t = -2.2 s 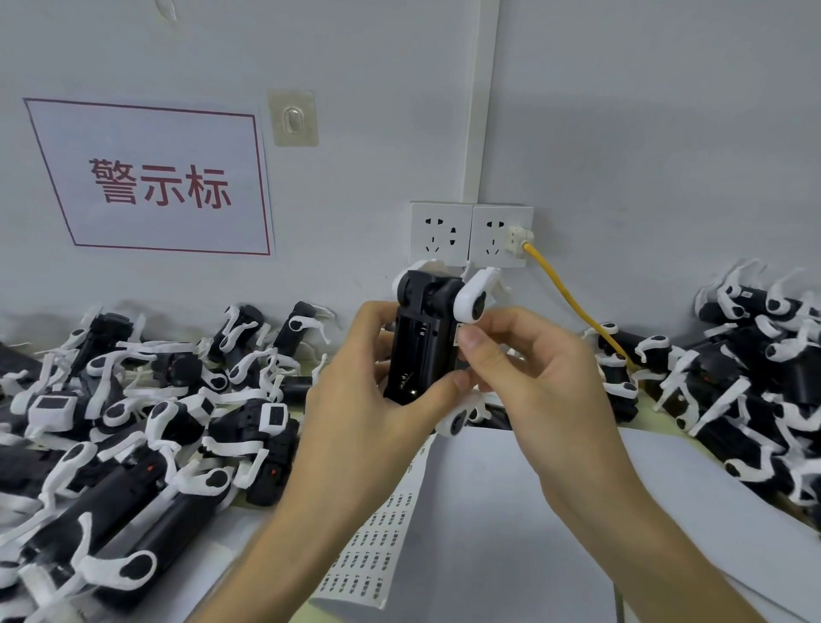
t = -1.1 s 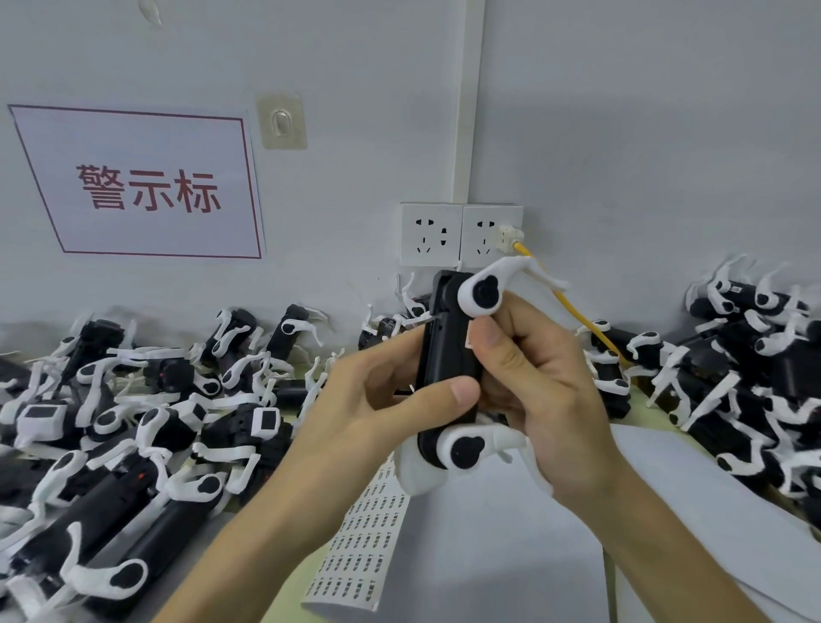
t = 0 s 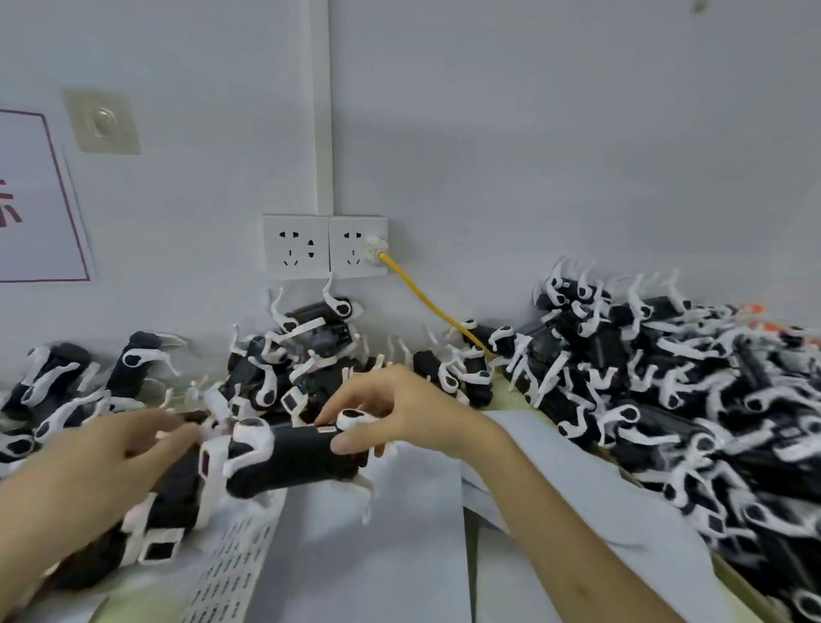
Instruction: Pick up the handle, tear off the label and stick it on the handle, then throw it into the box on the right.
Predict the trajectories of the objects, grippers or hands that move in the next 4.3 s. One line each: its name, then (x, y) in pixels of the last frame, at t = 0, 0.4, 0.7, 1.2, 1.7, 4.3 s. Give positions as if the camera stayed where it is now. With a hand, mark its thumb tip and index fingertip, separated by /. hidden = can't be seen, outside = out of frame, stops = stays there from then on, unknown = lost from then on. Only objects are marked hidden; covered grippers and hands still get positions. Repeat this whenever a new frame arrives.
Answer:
black and white robot-dog-shaped handle: (293, 459) (566, 181) hidden hidden hidden hidden
black and white robot-dog-shaped handle: (176, 495) (196, 462) (213, 435) (246, 382) (254, 349) (230, 335)
right hand: (337, 441)/(326, 423) (573, 264)/(516, 255) (551, 257)/(524, 235) (444, 263)/(414, 264) (270, 396)/(273, 326) (340, 317)/(330, 323)

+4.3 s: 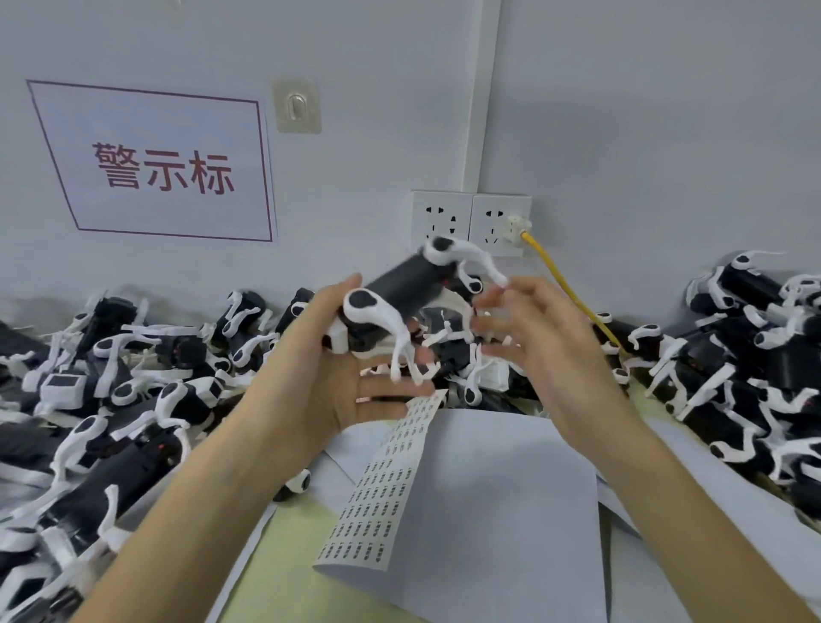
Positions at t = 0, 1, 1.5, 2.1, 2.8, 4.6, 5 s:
black and white robot-dog-shaped handle: (402, 293) (378, 298) (391, 311) (402, 305) (382, 303) hidden (412, 291)
white sheet of printed labels: (382, 488) (433, 382) (412, 419) (405, 429) (409, 419) (390, 484) (390, 484)
left hand: (374, 290)/(415, 310) (343, 304)/(400, 320) (363, 321)/(373, 344) (372, 304)/(424, 316) (356, 304)/(405, 326) unknown
right hand: (495, 288)/(481, 294) (469, 346)/(452, 328) (440, 365)/(435, 340) (436, 367)/(430, 352) (451, 363)/(433, 359) (465, 321)/(448, 336) (451, 338)/(452, 335)

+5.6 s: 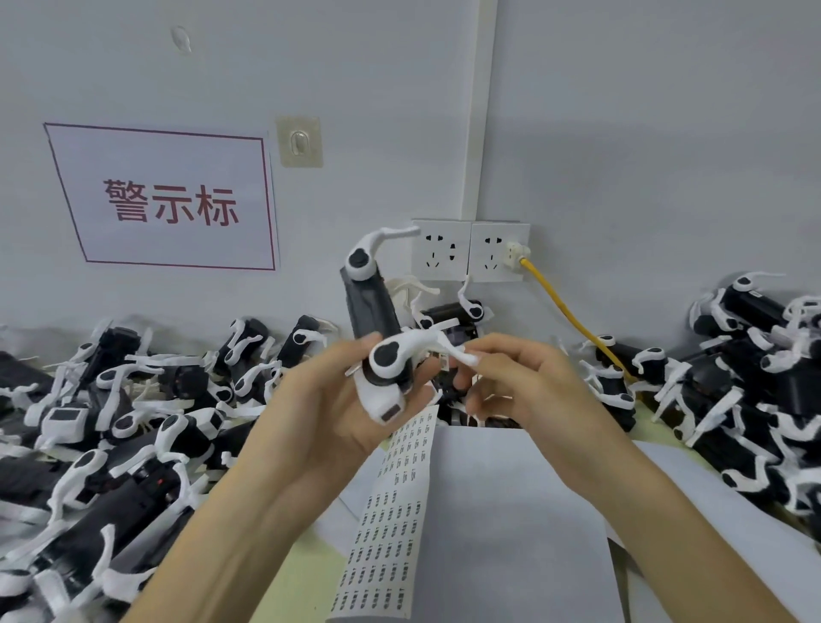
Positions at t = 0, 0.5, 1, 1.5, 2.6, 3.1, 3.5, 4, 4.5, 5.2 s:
black and white robot-dog-shaped handle: (377, 321) (368, 345) (362, 350) (376, 354) (421, 358) (423, 358) (419, 354) (423, 356) (417, 362) (433, 372)
small white label: (454, 361) (458, 360) (452, 349) (451, 352) (455, 336) (457, 341) stops
left hand: (390, 352)/(418, 350) (373, 344)/(419, 341) (351, 326)/(407, 330) (375, 333)/(427, 338) (459, 384)/(431, 343) (471, 388)/(429, 344) (474, 387)/(422, 338) (470, 397)/(427, 343) (465, 388)/(425, 347) (477, 404)/(450, 352)
right hand: (465, 360)/(450, 367) (486, 360)/(460, 361) (470, 346)/(452, 342) (457, 357)/(459, 354) (463, 335)/(460, 344) (465, 337)/(463, 349) (460, 336)/(459, 332) (462, 340)/(466, 333) (458, 352)/(466, 361) (459, 344)/(454, 349)

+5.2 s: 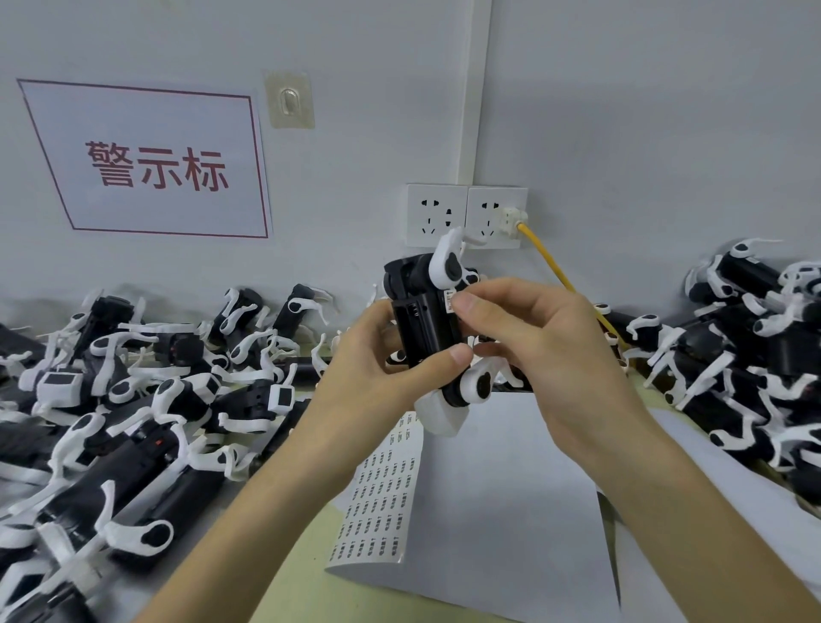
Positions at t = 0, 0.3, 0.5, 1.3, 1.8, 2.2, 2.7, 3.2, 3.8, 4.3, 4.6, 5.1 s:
black and white robot-dog-shaped handle: (428, 328) (429, 329) (429, 331) (434, 336) (448, 354) (432, 353) (399, 371) (458, 380) hidden hidden hidden hidden
white sheet of printed labels: (381, 488) (381, 488) (381, 488) (381, 488) (381, 488) (381, 488) (381, 488) (381, 488) (381, 488) (413, 498) (416, 438) (429, 460)
small white label: (450, 302) (450, 302) (450, 304) (448, 304) (445, 313) (443, 320) hidden hidden hidden hidden hidden hidden
left hand: (472, 358)/(445, 310) (475, 356)/(443, 309) (467, 357)/(444, 309) (463, 361)/(461, 325) (463, 390)/(483, 351) (438, 395)/(461, 363) (444, 327)/(443, 366) (390, 317)/(430, 357) (459, 397)/(427, 374) (437, 507)/(381, 396) (425, 426)/(419, 425) (450, 430)/(448, 436)
right hand: (454, 299)/(450, 304) (455, 300)/(453, 306) (453, 299)/(455, 306) (447, 306)/(464, 323) (461, 325)/(462, 335) (449, 317)/(469, 345) (471, 306)/(500, 321) (498, 369)/(491, 369) (640, 314)/(619, 304) (456, 382)/(438, 382) (469, 361)/(448, 363) (455, 419)/(449, 393)

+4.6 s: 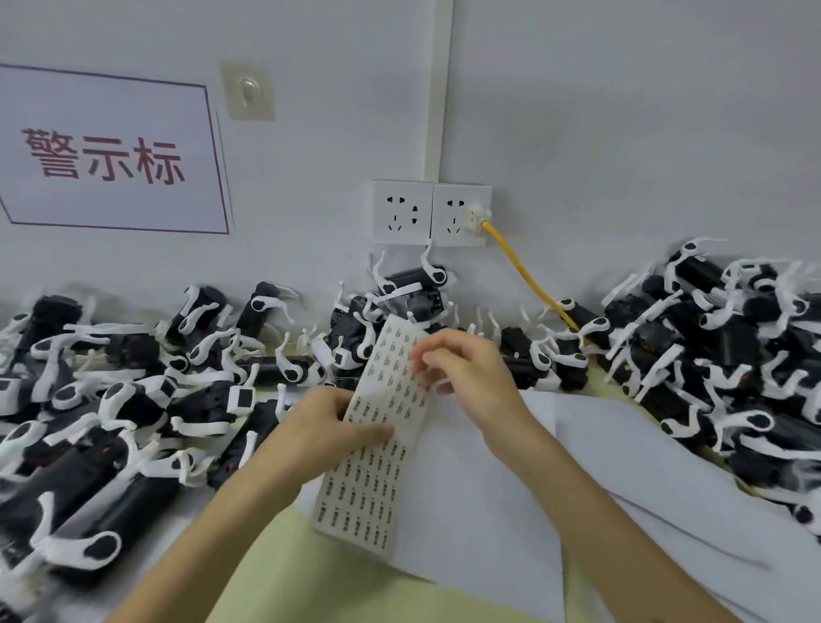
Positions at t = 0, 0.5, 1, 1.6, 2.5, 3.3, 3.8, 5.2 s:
white sheet of printed labels: (375, 437) (386, 458) (386, 493) (390, 498) (387, 504) (378, 517) (373, 526) (368, 530)
left hand: (388, 424)/(383, 422) (412, 427)/(410, 433) (398, 464)/(406, 455) (399, 470)/(415, 450) (398, 475)/(419, 459) (398, 471)/(408, 469) (385, 439)/(396, 481) (368, 446)/(346, 423)
right hand: (431, 358)/(411, 360) (417, 416)/(410, 390) (404, 450)/(405, 433) (407, 459)/(414, 447) (411, 467)/(413, 449) (414, 463)/(413, 442) (408, 467)/(404, 460) (388, 501)/(385, 463)

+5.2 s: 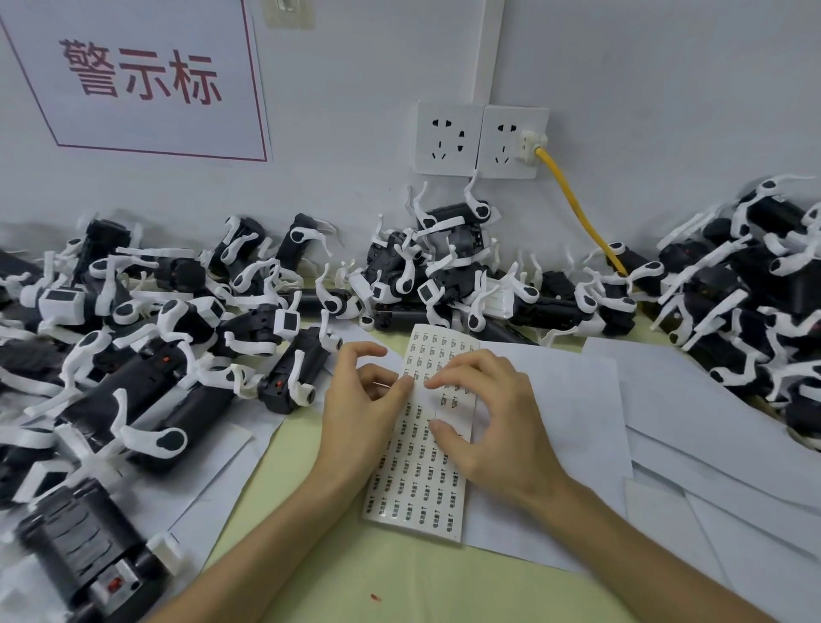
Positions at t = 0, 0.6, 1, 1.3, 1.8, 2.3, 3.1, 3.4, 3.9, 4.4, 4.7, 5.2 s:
black and white robot-dog-shaped handle: (295, 369) (295, 369) (295, 369) (295, 369) (273, 368) (389, 316) (475, 305) (481, 371) (386, 305) (379, 319) (380, 321) (420, 334)
small white label: hidden hidden hidden hidden hidden (462, 366) hidden hidden (472, 305) (455, 306) (459, 302) (464, 298)
left hand: (409, 373)/(388, 350) (409, 374)/(389, 354) (358, 360)/(309, 320) (356, 347)/(311, 311) (341, 329)/(310, 316) (349, 297)/(367, 307) (395, 332)/(365, 320) (506, 398)/(498, 366) (386, 287)/(437, 298) (383, 290)/(431, 305) (380, 301)/(429, 313) (433, 335)/(445, 315)
right hand: (430, 423)/(427, 388) (430, 402)/(433, 401) (443, 391)/(435, 385) (446, 392)/(437, 383) (451, 396)/(437, 384) (443, 378)/(485, 316) (492, 325)/(525, 248) (519, 352)/(492, 262) (510, 273)/(465, 309) (480, 292)/(451, 306) (478, 302)/(445, 314) (469, 299)/(461, 306)

